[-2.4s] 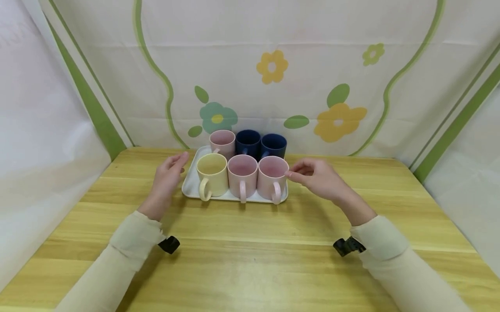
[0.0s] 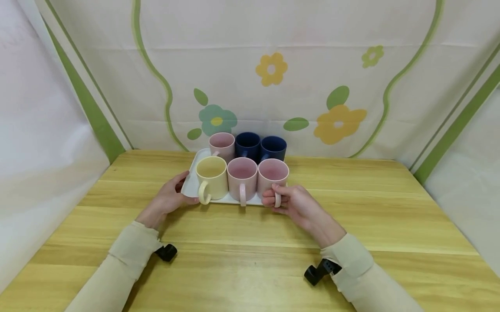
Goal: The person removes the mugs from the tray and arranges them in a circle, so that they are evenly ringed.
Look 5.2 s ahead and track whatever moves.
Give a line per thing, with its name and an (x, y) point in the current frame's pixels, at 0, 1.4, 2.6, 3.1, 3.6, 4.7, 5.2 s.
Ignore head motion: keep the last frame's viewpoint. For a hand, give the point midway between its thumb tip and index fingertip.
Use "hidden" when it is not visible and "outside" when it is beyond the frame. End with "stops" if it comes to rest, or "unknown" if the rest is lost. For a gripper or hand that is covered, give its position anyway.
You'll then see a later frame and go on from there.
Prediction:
pink mug: (273, 179) (275, 178) (314, 155) (327, 160) (331, 162) (332, 161) (332, 157)
right hand: (268, 192) (271, 186) (314, 162) (329, 163) (335, 166) (334, 166) (334, 162)

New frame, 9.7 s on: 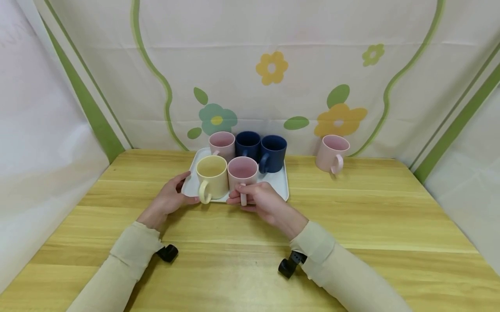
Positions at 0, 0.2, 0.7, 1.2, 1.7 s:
pink mug: (243, 178) (243, 178) (243, 177) (245, 175) (259, 175)
right hand: (232, 190) (233, 190) (235, 190) (246, 188) (261, 184)

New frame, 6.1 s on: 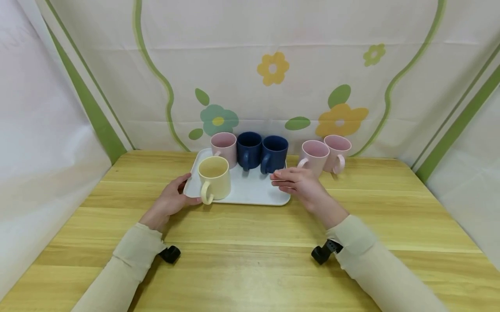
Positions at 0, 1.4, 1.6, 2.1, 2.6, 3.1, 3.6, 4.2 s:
yellow mug: (214, 178) (214, 178) (214, 178) (214, 177) (215, 177) (218, 176) (223, 176) (237, 178)
right hand: (275, 173) (216, 189) (213, 191) (206, 192) (197, 193) (209, 189) (223, 184) (244, 186)

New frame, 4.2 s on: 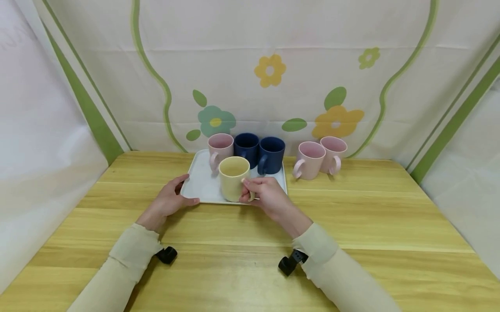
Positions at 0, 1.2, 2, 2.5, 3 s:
yellow mug: (234, 179) (284, 173) (316, 178) (336, 180) (354, 180)
right hand: (241, 187) (298, 184) (343, 195) (368, 195) (386, 192)

